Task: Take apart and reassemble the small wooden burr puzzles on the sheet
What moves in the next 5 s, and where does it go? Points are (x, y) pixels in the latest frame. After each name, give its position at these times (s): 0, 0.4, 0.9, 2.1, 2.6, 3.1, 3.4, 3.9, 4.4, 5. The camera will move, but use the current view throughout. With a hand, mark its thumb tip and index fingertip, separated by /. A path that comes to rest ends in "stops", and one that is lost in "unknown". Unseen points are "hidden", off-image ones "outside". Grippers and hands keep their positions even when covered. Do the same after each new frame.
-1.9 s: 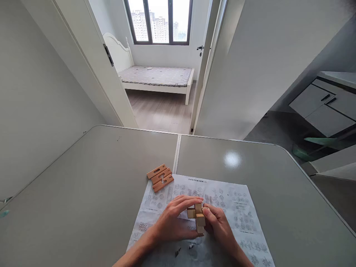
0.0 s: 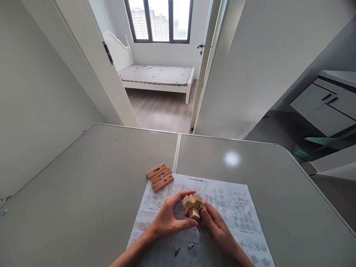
light notched wooden block: (192, 208) (190, 207) (190, 209) (179, 189) stops
light notched wooden block: (190, 202) (188, 204) (189, 207) (200, 197) (199, 197) (196, 200) (194, 203) (193, 205) stops
light notched wooden block marked 3: (198, 207) (196, 206) (197, 211) (203, 196) (202, 196) (199, 199) (197, 202) (195, 202) (195, 206) (196, 206)
left hand: (196, 226)/(195, 193) (192, 222)/(193, 193) (192, 224)/(195, 194) (184, 194)/(179, 179) (183, 196)/(179, 180) (184, 202)/(187, 206) (188, 204)/(187, 209) (187, 206)/(185, 214) (188, 207)/(183, 215) (193, 215)/(186, 212)
right hand: (202, 209)/(193, 215) (197, 211)/(191, 212) (195, 214)/(185, 216) (206, 204)/(200, 215) (205, 204)/(200, 216) (201, 206)/(198, 219) (197, 211)/(197, 223) (193, 210)/(200, 221) (192, 212)/(199, 224) (193, 213)/(201, 223)

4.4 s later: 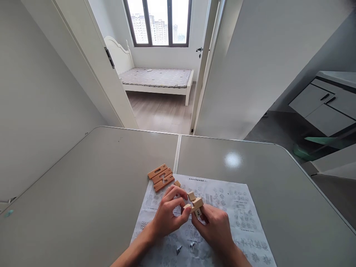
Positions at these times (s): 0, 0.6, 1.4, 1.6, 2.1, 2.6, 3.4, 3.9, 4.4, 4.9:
light notched wooden block: (178, 185) (178, 185) (178, 185) (178, 185) (178, 185) (178, 185) (178, 185) (178, 185) (183, 190) (183, 191)
light notched wooden block: (194, 205) (195, 205) (194, 207) (194, 207) (187, 201) (180, 194) (175, 196) hidden hidden hidden
light notched wooden block marked 3: (195, 205) (197, 205) (198, 213) (198, 213) (192, 218) (196, 201) (196, 195) (195, 196) (191, 199) (191, 200)
left hand: (188, 206)/(184, 214) (193, 213)/(187, 210) (199, 215)/(195, 203) (197, 212)/(195, 203) (192, 203)/(188, 204) (178, 188)/(176, 195) (176, 185)/(170, 191) (178, 188)/(179, 181) (184, 197)/(186, 187) (185, 198)/(186, 187)
right hand: (193, 211)/(200, 223) (194, 212)/(201, 222) (194, 216)/(203, 226) (194, 217)/(202, 226) (192, 220)/(199, 230) (196, 210)/(201, 218) (199, 202)/(197, 192) (197, 203)/(195, 193) (194, 208)/(190, 195) (193, 210)/(189, 194)

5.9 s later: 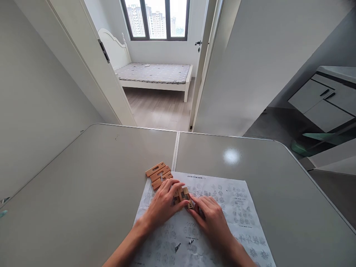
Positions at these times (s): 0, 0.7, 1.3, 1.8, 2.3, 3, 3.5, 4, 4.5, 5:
light notched wooden block: (180, 194) (180, 194) (180, 194) (181, 199) (180, 199) (169, 188) (167, 186) stops
light notched wooden block: (176, 198) (177, 198) (176, 198) (177, 205) (176, 203) (167, 197) (163, 197) stops
light notched wooden block marked 3: (188, 198) (188, 200) (188, 201) (188, 206) (185, 205) (174, 191) stops
left hand: (186, 200)/(185, 187) (186, 200)/(185, 187) (186, 199)/(185, 186) (190, 217)/(191, 192) (188, 212)/(188, 190) (174, 200)/(180, 197) (134, 158)/(135, 157) (136, 162)/(138, 163) (139, 166)/(141, 166) (140, 166)/(142, 166)
right hand: (190, 208)/(188, 198) (192, 210)/(187, 203) (192, 211)/(188, 204) (194, 215)/(187, 200) (196, 212)/(189, 201) (195, 209)/(189, 201) (195, 210)/(189, 205) (196, 208)/(191, 208) (199, 209)/(193, 211) (199, 208)/(192, 211)

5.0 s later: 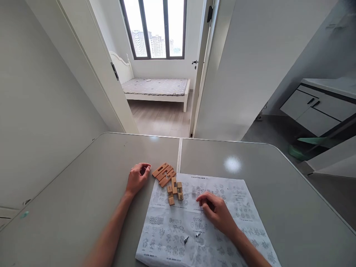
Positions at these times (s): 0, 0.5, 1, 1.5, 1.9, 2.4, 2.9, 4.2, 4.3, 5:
left hand: (150, 167)/(151, 168) (155, 169)/(156, 169) (158, 173)/(160, 172) (157, 171)/(159, 169) (158, 169)/(159, 168) (160, 170)/(160, 167) (162, 170)/(161, 167) (167, 177)/(163, 164) (167, 178)/(164, 164) (167, 177)/(167, 169)
right hand: (205, 203)/(198, 205) (205, 197)/(201, 200) (211, 192)/(207, 194) (210, 191)/(206, 194) (210, 190)/(207, 194) stops

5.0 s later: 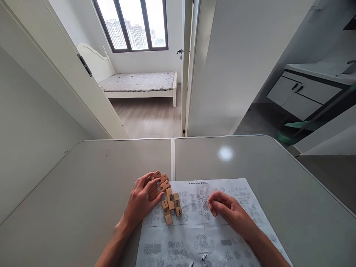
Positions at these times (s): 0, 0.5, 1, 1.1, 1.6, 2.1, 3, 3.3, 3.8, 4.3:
light notched wooden block marked 3: (177, 205) (177, 205) (177, 205) (177, 205) (177, 205) (177, 205) (177, 205) (177, 205) (175, 198) (172, 194)
flat wooden piece with closed slot: (155, 177) (154, 176) (154, 175) (155, 175) (156, 176) (156, 181) (208, 199) (215, 200) stops
flat wooden piece with notched slot: (159, 182) (159, 180) (158, 180) (159, 180) (159, 181) (159, 184) (213, 207) (219, 211) stops
flat wooden piece with notched slot: (160, 189) (160, 189) (157, 187) (158, 187) (158, 187) (158, 188) (204, 198) (213, 195) (199, 190) (193, 184)
left hand: (161, 191)/(160, 182) (161, 191)/(158, 188) (158, 189)/(157, 187) (156, 188)/(157, 188) (159, 190)/(158, 189) (159, 191)/(157, 192) (208, 203)/(209, 205) (217, 196)/(220, 202) (200, 191)/(200, 195) (192, 187)/(198, 186)
right hand: (214, 202)/(210, 205) (214, 202)/(210, 204) (214, 201)/(211, 205) (214, 201)/(211, 205) (213, 202)/(210, 205) (214, 202)/(211, 205) (223, 203)/(208, 188) (221, 193)/(214, 197) (220, 190)/(214, 194) (224, 187)/(215, 194)

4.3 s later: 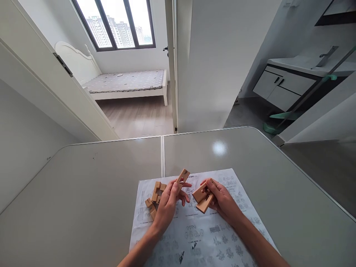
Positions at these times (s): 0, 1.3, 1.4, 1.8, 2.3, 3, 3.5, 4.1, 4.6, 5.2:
flat wooden piece with closed slot: (202, 191) (201, 188) (201, 189) (195, 186) (200, 193) (209, 190) (207, 197) stops
flat wooden piece with notched slot: (206, 202) (201, 198) (202, 200) (220, 188) hidden hidden hidden hidden hidden hidden
flat wooden piece with notched slot: (181, 180) (187, 184) (190, 188) (184, 184) (190, 188) (196, 194) (193, 196) stops
left hand: (179, 183)/(186, 181) (191, 193)/(190, 201) (196, 198)/(193, 207) (186, 189)/(186, 198) (190, 195)/(189, 204) (187, 194)/(194, 192) (188, 193)/(192, 194) stops
right hand: (208, 179)/(203, 188) (211, 181)/(204, 184) (209, 183)/(204, 187) (219, 174)/(218, 182) (208, 194)/(198, 186) (213, 180)/(204, 186) (208, 184)/(203, 194) stops

